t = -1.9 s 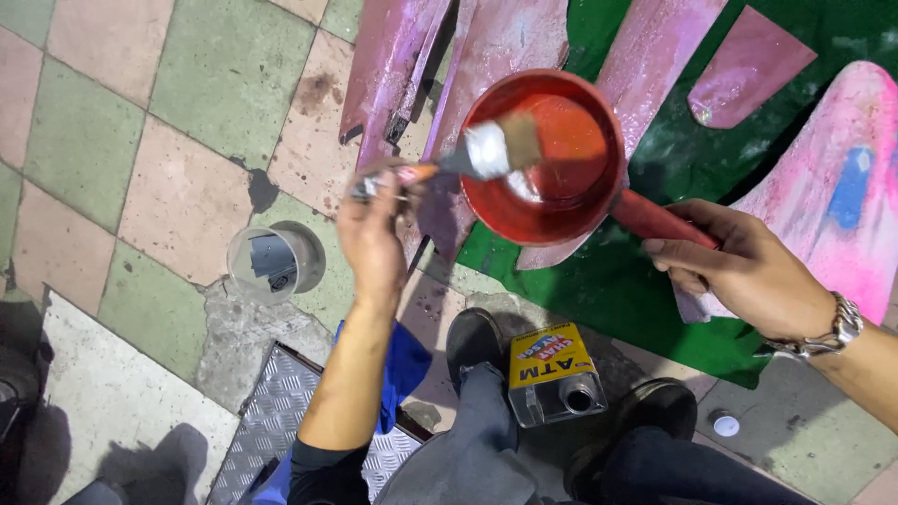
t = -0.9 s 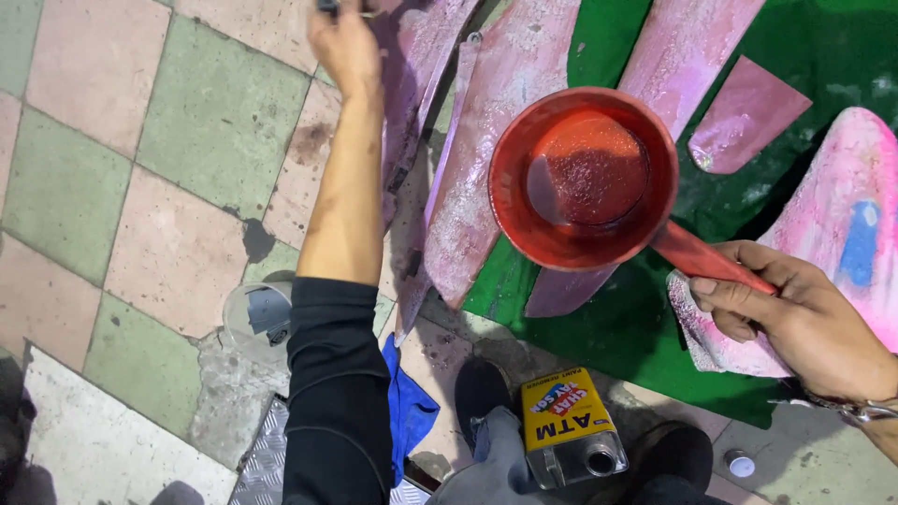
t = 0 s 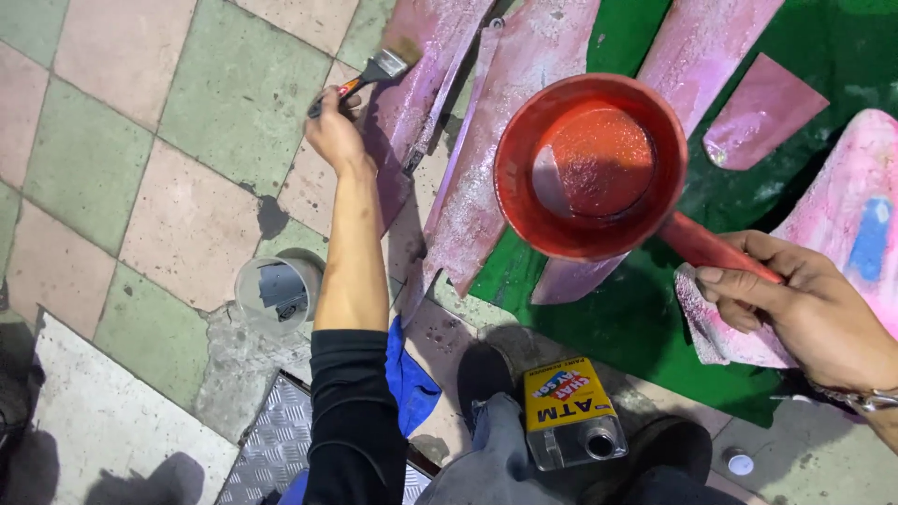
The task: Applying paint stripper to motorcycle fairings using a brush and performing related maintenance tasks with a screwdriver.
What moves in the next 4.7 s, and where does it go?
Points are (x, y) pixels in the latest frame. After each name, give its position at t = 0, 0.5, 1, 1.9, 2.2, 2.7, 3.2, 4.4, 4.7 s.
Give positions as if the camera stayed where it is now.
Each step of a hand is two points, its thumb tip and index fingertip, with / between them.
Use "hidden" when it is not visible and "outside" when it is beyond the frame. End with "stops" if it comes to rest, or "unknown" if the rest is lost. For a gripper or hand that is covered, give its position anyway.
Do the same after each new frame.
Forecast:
red plastic ladle: (593, 170) (602, 169) (798, 283) outside outside outside outside outside outside
paintbrush: (368, 76) (433, 99) outside hidden outside outside outside outside outside
left hand: (324, 90)/(324, 86) (363, 111)/(366, 101) (711, 342)/(674, 276) outside outside outside outside outside outside
right hand: (701, 276)/(705, 277) (716, 283)/(716, 273) outside outside outside outside outside outside outside

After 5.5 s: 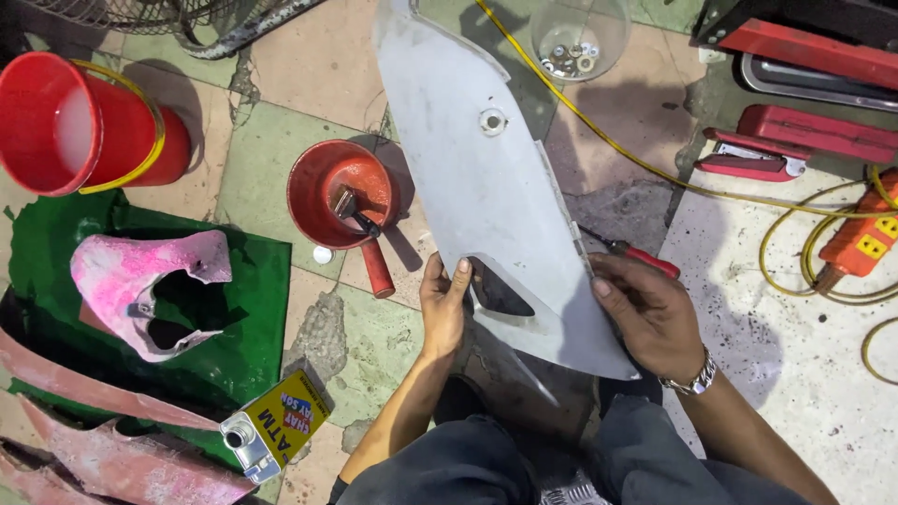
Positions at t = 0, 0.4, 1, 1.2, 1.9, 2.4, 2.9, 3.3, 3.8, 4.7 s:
grey fairing panel: (491, 189) (488, 181) (487, 178) (502, 179) (519, 156) (598, 116) (577, 131) (578, 168) (549, 174) (522, 168)
left hand: (463, 259)/(460, 249) (454, 263)/(454, 255) (439, 268)/(448, 274) (442, 271)/(449, 278) (463, 277)/(467, 285) (543, 309)/(540, 282) (576, 301)/(570, 263) (450, 244)/(432, 230) (429, 248)/(432, 248) (433, 247)/(443, 247)
right hand: (598, 284)/(592, 259) (618, 271)/(607, 252) (617, 259)/(618, 230) (614, 211)/(619, 170) (611, 184)/(612, 176) (557, 232)/(620, 116) (603, 194)/(604, 179) (634, 151)/(637, 154) (606, 179)/(603, 180) (576, 241)/(550, 241)

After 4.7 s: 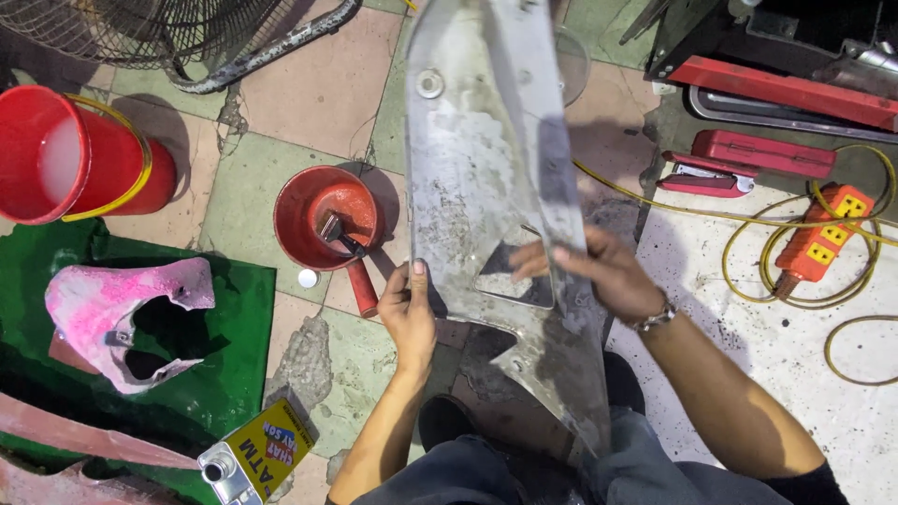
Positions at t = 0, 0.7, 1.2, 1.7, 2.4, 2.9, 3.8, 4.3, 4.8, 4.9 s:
grey fairing panel: (498, 189) (464, 220) (451, 222) (442, 220) (442, 220) (442, 220) (442, 220) (442, 220) hidden hidden
red-handled screwdriver: (592, 266) (592, 266) (592, 266) (796, 280) hidden hidden hidden hidden outside outside
left hand: (416, 265)/(426, 266) (439, 261)/(452, 253) (421, 245)/(421, 246) (554, 268)/(550, 264) unknown
right hand: (548, 249)/(526, 252) (453, 335)/(472, 288) (568, 285)/(584, 257) (822, 346)/(792, 326) unknown

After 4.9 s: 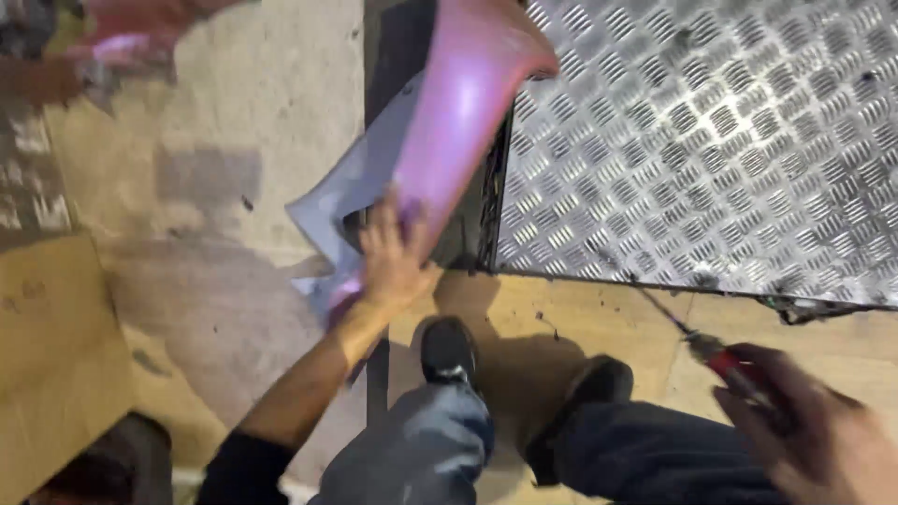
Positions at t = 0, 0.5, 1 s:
red-handled screwdriver: (704, 348) (779, 401) (761, 429)
grey fairing panel: (358, 189) (573, 132) (644, 230)
glossy pink fairing strip: (449, 126) (459, 149) (556, 210)
left hand: (434, 268)/(421, 198) (465, 191)/(437, 94) (553, 216)/(561, 162)
right hand: (722, 404)/(732, 363) (780, 459)/(814, 418) (773, 487)/(802, 452)

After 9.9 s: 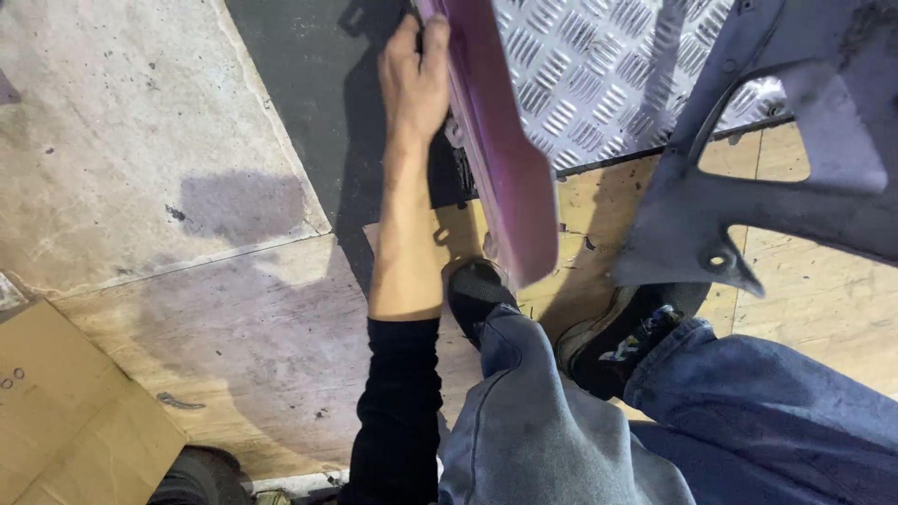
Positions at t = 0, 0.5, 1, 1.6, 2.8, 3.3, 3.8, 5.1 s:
red-handled screwdriver: hidden hidden (846, 194) (861, 206) hidden hidden hidden hidden
grey fairing panel: hidden hidden (706, 134) (726, 132) hidden hidden hidden hidden
glossy pink fairing strip: (494, 133) (306, 117) (152, 103) (123, 118) (123, 118) (123, 118) hidden hidden

